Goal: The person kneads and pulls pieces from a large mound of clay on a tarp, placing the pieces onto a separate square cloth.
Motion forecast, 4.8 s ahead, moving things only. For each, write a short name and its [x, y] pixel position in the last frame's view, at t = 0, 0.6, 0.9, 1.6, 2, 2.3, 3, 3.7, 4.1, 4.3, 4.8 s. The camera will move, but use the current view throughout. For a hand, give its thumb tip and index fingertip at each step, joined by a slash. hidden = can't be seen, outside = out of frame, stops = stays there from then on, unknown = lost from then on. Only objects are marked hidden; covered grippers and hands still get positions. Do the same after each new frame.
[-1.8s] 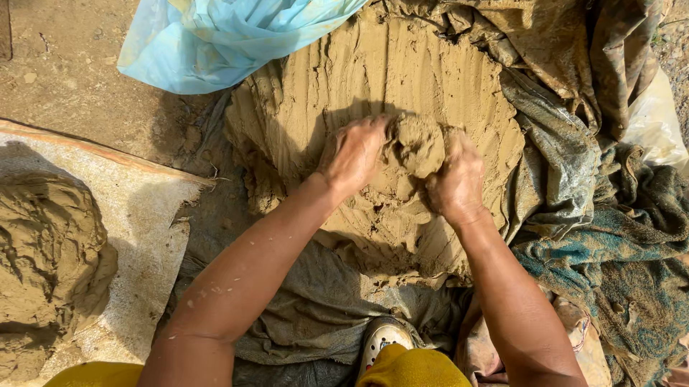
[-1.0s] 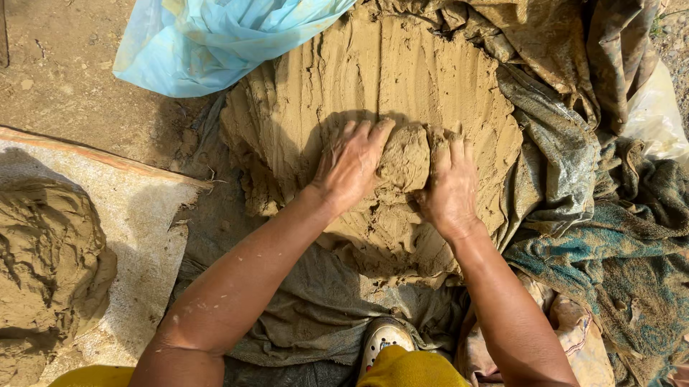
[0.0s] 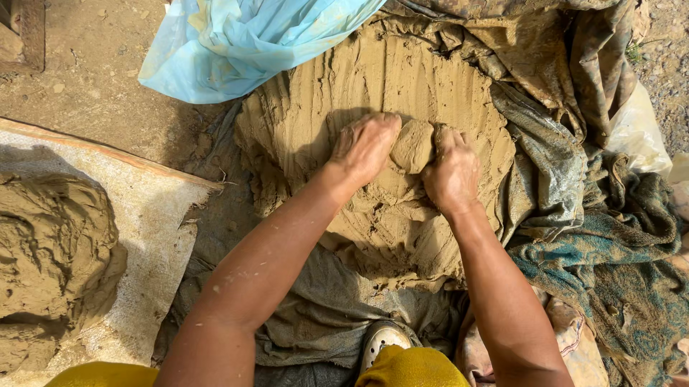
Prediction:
lump of wet brown clay: [412, 147] [402, 204] [411, 148] [391, 148] [386, 240] [431, 175] [409, 220] [417, 144] [414, 170] [414, 132] [412, 195]
left hand: [374, 132]/[385, 118] [364, 213]/[406, 163] [382, 129]/[396, 119] [376, 181]/[352, 122] [374, 224]/[346, 204] [424, 223]/[464, 192] [384, 250]/[383, 192] [390, 164]/[401, 107] [366, 191]/[392, 134] [384, 138]/[380, 97] [357, 208]/[393, 143]
right hand: [442, 163]/[443, 121] [410, 227]/[414, 205] [416, 161]/[429, 135] [417, 165]/[432, 124] [428, 242]/[429, 242] [427, 240]/[486, 210] [400, 256]/[443, 194] [440, 181]/[464, 130] [416, 191]/[463, 163] [433, 158]/[462, 120] [430, 234]/[469, 180]

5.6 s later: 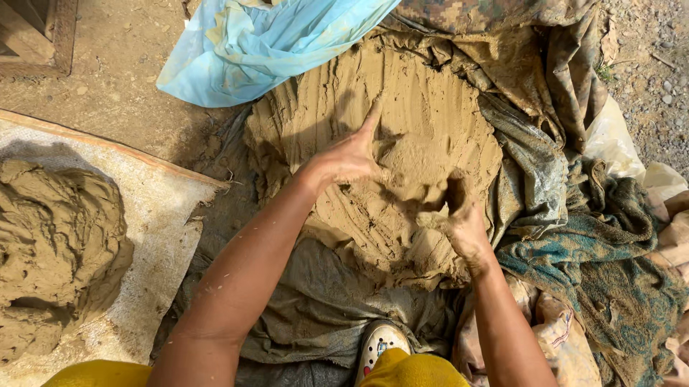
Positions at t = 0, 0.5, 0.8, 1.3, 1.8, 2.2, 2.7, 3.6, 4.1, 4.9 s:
lump of wet brown clay: [415, 167] [421, 141] [413, 152] [413, 164] [410, 185] [411, 153] [409, 158] [398, 148] [443, 208] [416, 181]
left hand: [382, 174]/[382, 94] [368, 125]/[386, 116] [378, 161]/[399, 121] [379, 159]/[403, 123] [377, 186]/[400, 135] [376, 140]/[401, 126] [401, 174]/[382, 110] [346, 160]/[354, 131] [394, 198]/[399, 181] [379, 200]/[387, 144]
right hand: [419, 211]/[444, 172] [441, 146]/[438, 158] [402, 193]/[412, 147] [425, 166]/[437, 148] [426, 207]/[458, 164] [437, 174]/[436, 139] [428, 178]/[453, 145] [436, 165]/[462, 130] [462, 258]/[505, 243] [424, 214]/[459, 168]

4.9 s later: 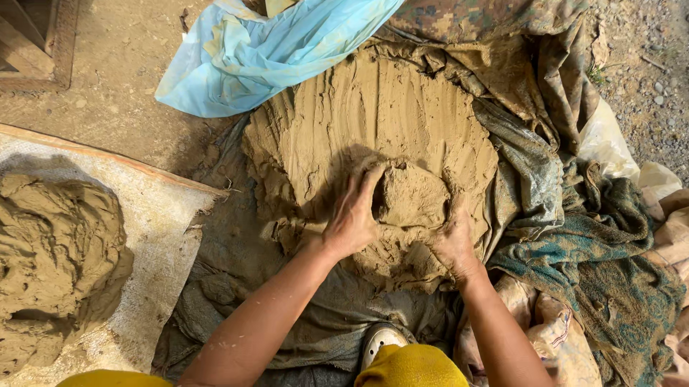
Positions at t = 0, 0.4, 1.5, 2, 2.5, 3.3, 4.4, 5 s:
lump of wet brown clay: [411, 196] [427, 153] [422, 147] [415, 180] [416, 171] [418, 150] [417, 192] [418, 158]
left hand: [376, 214]/[382, 160] [388, 148]/[385, 123] [383, 155]/[385, 144] [374, 192]/[401, 142] [381, 183]/[395, 128] [381, 158]/[387, 137] [387, 214]/[408, 159] [402, 128]/[396, 148]
right hand: [420, 227]/[453, 182] [453, 156]/[445, 154] [426, 174]/[468, 140] [438, 214]/[456, 167] [431, 207]/[457, 164] [441, 177]/[451, 144] [424, 235]/[451, 193] [452, 164]/[443, 143]

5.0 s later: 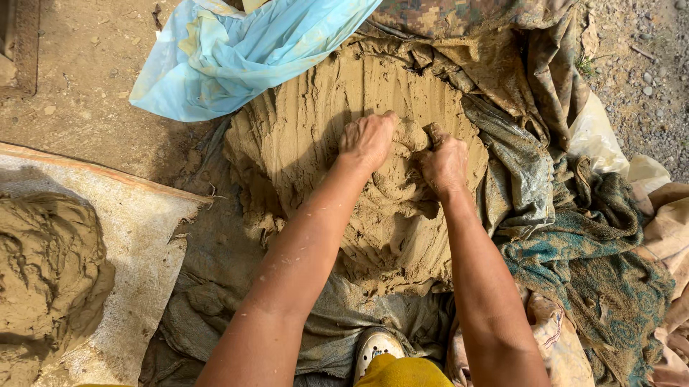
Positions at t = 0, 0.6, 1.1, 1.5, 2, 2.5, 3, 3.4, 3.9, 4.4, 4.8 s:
lump of wet brown clay: [407, 153] [395, 164] [395, 160] [391, 165] [395, 162] [395, 162] [398, 162] [400, 161] [401, 153] [405, 158] [399, 151]
left hand: [390, 122]/[384, 142] [390, 207]/[348, 151] [352, 155]/[361, 135] [358, 168]/[359, 131] [353, 160]/[359, 134] [356, 162]/[356, 134] [344, 169]/[355, 137] [377, 174]/[354, 131] [343, 155]/[352, 131] [347, 167]/[350, 134] [364, 164]/[347, 133]
right hand: [442, 158]/[433, 135] [433, 175]/[430, 143] [427, 183]/[441, 141] [364, 223]/[374, 199] [363, 213]/[370, 189] [374, 226]/[383, 200] [391, 237]/[400, 215] [443, 246]/[443, 242] [409, 213]/[405, 187] [419, 257]/[414, 243] [383, 197]/[387, 182]

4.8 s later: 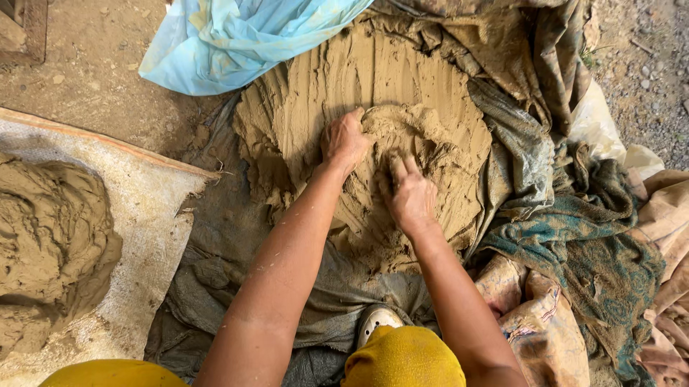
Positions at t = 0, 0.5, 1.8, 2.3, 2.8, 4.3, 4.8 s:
lump of wet brown clay: [409, 131] [415, 136] [419, 131] [417, 131] [417, 133] [414, 135] [395, 161]
left hand: [374, 143]/[359, 113] [377, 144]/[364, 113] [358, 145]/[362, 112] [356, 147]/[362, 110] [354, 148]/[364, 115] [357, 146]/[363, 113] [389, 169]/[334, 85]
right hand: [394, 174]/[398, 160] [483, 243]/[482, 216] [451, 187]/[457, 178] [454, 183]/[465, 158] [440, 193]/[444, 183] [467, 105]/[439, 114] [443, 221]/[483, 177]

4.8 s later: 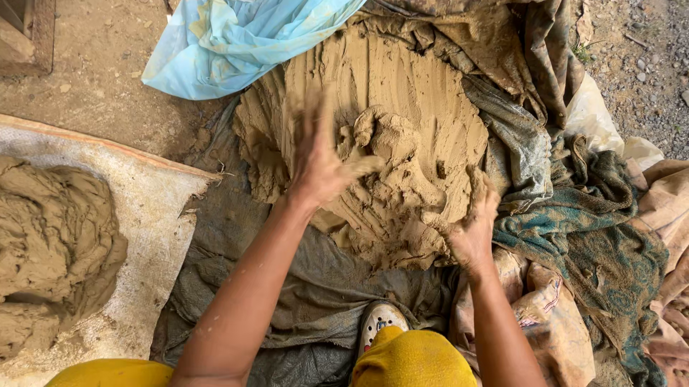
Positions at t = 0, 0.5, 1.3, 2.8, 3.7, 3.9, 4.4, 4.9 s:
lump of wet brown clay: [390, 153] [407, 171] [411, 171] [415, 145] [393, 243] [441, 171] [411, 155] [412, 166]
left hand: [385, 162]/[328, 79] [389, 190]/[407, 134] [393, 180]/[415, 123] [369, 124]/[376, 134] [361, 216]/[351, 208] [425, 130]/[438, 123] [408, 174]/[373, 123] [365, 164]/[384, 137]
right hand: [441, 214]/[479, 169] [430, 212]/[438, 175] [430, 214]/[440, 168] [449, 162]/[446, 145] [425, 260]/[447, 239] [415, 215]/[433, 177] [429, 178]/[452, 119] [414, 178]/[447, 149]

